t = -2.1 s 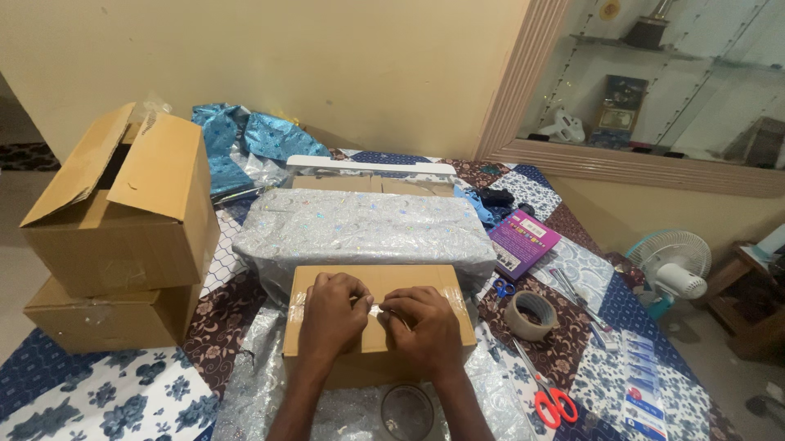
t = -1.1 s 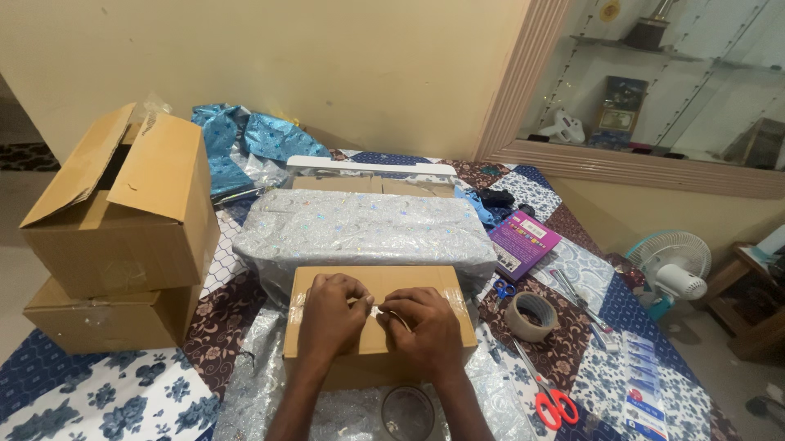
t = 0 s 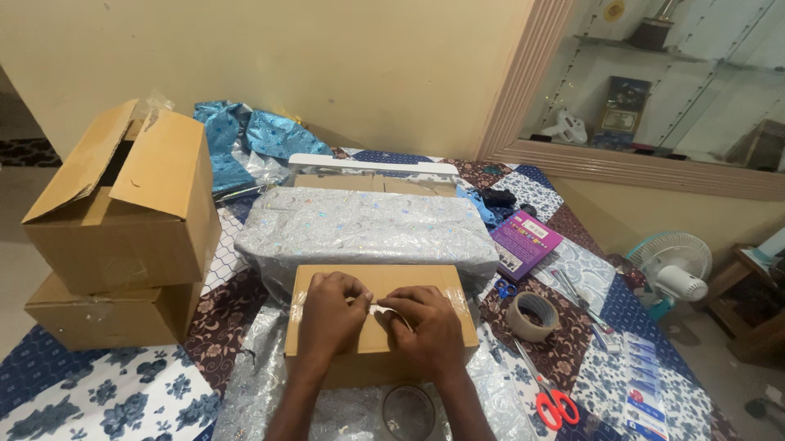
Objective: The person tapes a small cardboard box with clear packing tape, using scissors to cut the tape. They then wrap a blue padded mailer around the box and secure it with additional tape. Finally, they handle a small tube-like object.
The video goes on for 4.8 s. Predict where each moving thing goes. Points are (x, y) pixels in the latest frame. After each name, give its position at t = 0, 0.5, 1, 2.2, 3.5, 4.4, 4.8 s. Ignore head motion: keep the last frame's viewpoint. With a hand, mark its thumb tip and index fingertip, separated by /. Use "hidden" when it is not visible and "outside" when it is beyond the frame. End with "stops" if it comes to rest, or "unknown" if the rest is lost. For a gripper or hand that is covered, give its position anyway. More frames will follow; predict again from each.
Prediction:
left hand: (367, 295)/(361, 298) (368, 297)/(362, 302) (369, 303)/(363, 304) (356, 293)/(356, 280) (340, 278)/(339, 273) (333, 343)/(332, 331) (388, 412)/(373, 380)
right hand: (384, 315)/(383, 302) (380, 317)/(380, 308) (381, 321)/(379, 312) (389, 313)/(383, 297) (438, 294)/(435, 275) (474, 368)/(478, 368) (435, 408)/(442, 403)

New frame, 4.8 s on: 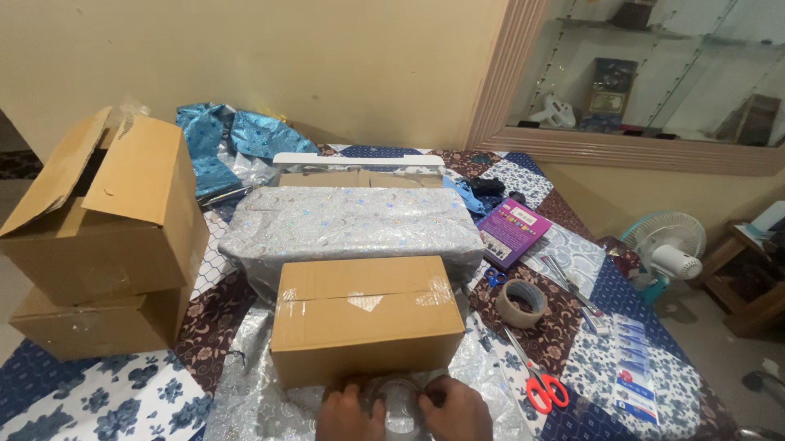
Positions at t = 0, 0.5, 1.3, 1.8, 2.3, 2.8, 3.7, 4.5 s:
clear tape roll: (399, 405) (396, 402) (495, 361) (523, 359) (495, 340) (460, 303) (482, 298) (500, 295)
blue and silver foil wrapping sheet: (300, 404) (300, 404) (300, 404) (353, 431) (380, 393) (362, 369) (354, 365) (364, 364)
left hand: (377, 406)/(361, 375) (371, 392)/(365, 375) outside/(390, 426) (383, 417)/(384, 411) (377, 328)/(377, 326) (379, 315)/(373, 314) (381, 320)/(373, 311) (384, 319)/(376, 307)
right hand: (422, 399)/(429, 393) (415, 394)/(425, 386) (516, 371)/(514, 370) (531, 365)/(525, 350) (461, 351)/(485, 327) (438, 318)/(457, 302) (469, 303)/(475, 289) (485, 304)/(493, 290)

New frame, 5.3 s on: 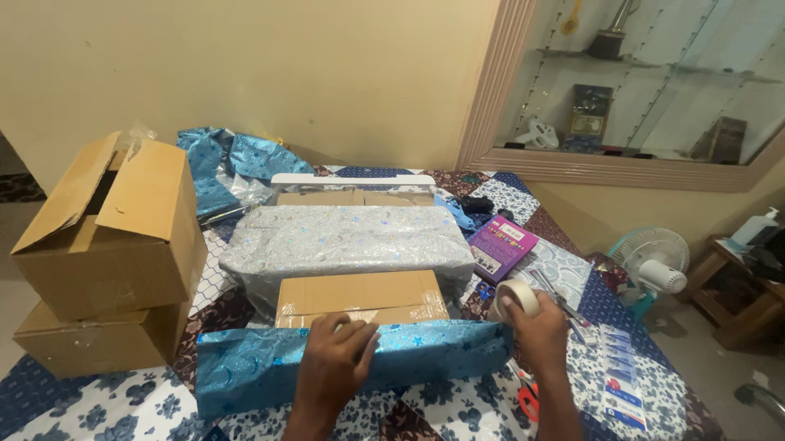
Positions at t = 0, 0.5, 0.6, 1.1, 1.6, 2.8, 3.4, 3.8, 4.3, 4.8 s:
clear tape roll: (516, 301) (422, 312) (410, 309) (372, 311) (373, 295) (373, 292) (368, 287) (371, 283) (380, 280) (372, 297)
blue and silver foil wrapping sheet: (378, 359) (367, 361) (366, 362) (359, 362) (367, 363) stops
left hand: (377, 338)/(375, 327) (354, 332)/(351, 302) (356, 335)/(353, 304) (347, 328)/(350, 322) (364, 327)/(355, 316) (358, 323)/(353, 323) (361, 316)/(350, 324) (354, 324)/(349, 321) (351, 333)/(347, 315) (351, 338)/(349, 324)
right hand: (505, 298)/(518, 291) (422, 300)/(414, 290) (411, 290)/(393, 273) (365, 294)/(355, 268) (376, 293)/(388, 259) (374, 310)/(369, 302) (367, 317)/(362, 305) (368, 313)/(365, 300) (377, 309)/(375, 297) (374, 329)/(371, 313)

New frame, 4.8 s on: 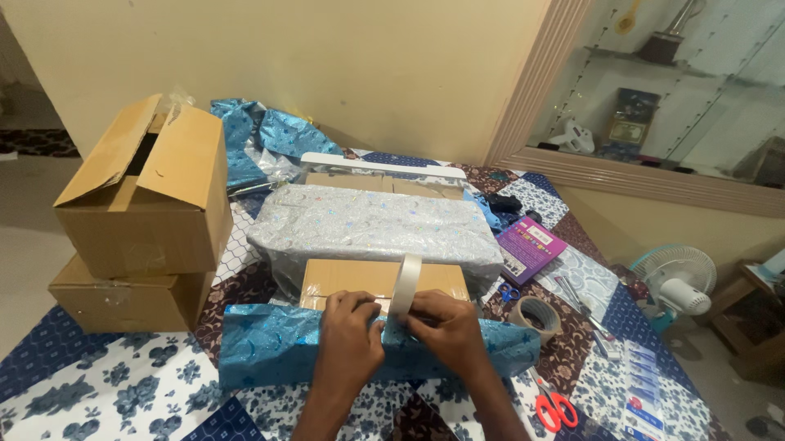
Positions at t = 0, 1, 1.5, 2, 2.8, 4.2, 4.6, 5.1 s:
left hand: (380, 325)/(378, 311) (380, 324)/(378, 316) (380, 324)/(378, 317) (374, 322)/(376, 314) (388, 347)/(391, 329) (391, 343)/(393, 326) (386, 333)/(373, 294) (390, 325)/(382, 279)
right hand: (404, 319)/(402, 302) (404, 323)/(400, 311) (409, 309)/(408, 296) (401, 327)/(397, 313) (403, 329)/(401, 316) (403, 314)/(398, 301) (411, 311)/(407, 296) (413, 333)/(408, 311)

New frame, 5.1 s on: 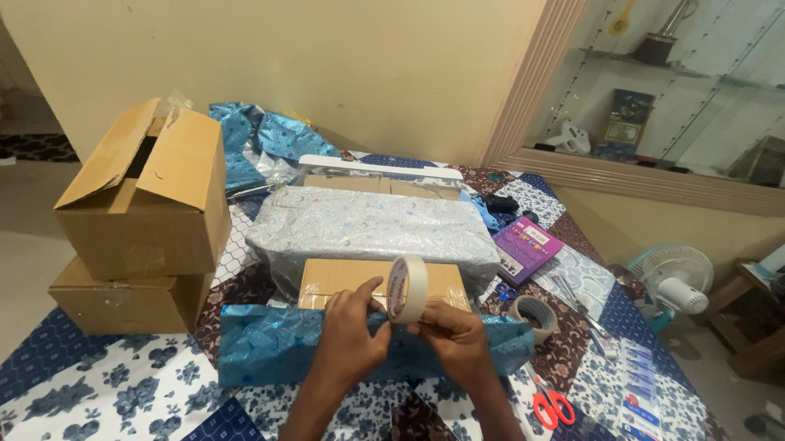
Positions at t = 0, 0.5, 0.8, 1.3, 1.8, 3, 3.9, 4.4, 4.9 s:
clear tape roll: (407, 289) (406, 290) (401, 289) (401, 269) (388, 271) (368, 270) (381, 264) (371, 267) (380, 262)
left hand: (387, 325)/(379, 280) (389, 326)/(383, 279) (390, 325)/(376, 277) (383, 321)/(382, 282) (370, 307)/(373, 286) (382, 286)/(379, 279) (392, 296)/(393, 282) (384, 294)/(387, 280) (383, 299)/(384, 283)
right hand: (410, 332)/(405, 311) (409, 330)/(401, 311) (412, 321)/(405, 305) (412, 301)/(406, 282) (402, 298)/(396, 282) (415, 291)/(412, 277) (408, 296)/(400, 290) (412, 298)/(403, 292) (398, 301)/(395, 296)

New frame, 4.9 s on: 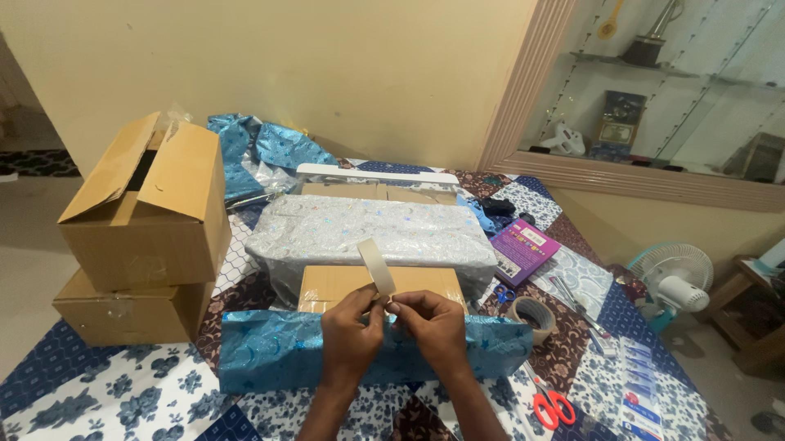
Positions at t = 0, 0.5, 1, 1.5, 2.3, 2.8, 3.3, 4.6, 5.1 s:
clear tape roll: (377, 267) (379, 268) (378, 263) (390, 263) (387, 260) (387, 264) (373, 254) (396, 269) (406, 295)
left hand: (379, 303)/(380, 288) (381, 301)/(381, 284) (384, 297)/(383, 279) (389, 298)/(386, 280) (389, 297)/(384, 279) (389, 297)/(385, 282) (381, 290)/(375, 275) (384, 304)/(384, 286) (389, 316)/(393, 300)
right hand: (395, 306)/(392, 300) (403, 309)/(403, 298) (407, 312)/(405, 302) (407, 313)/(404, 307) (399, 315)/(398, 305) (400, 312)/(400, 298) (419, 313)/(424, 301) (402, 320)/(420, 318) (417, 316)/(423, 310)

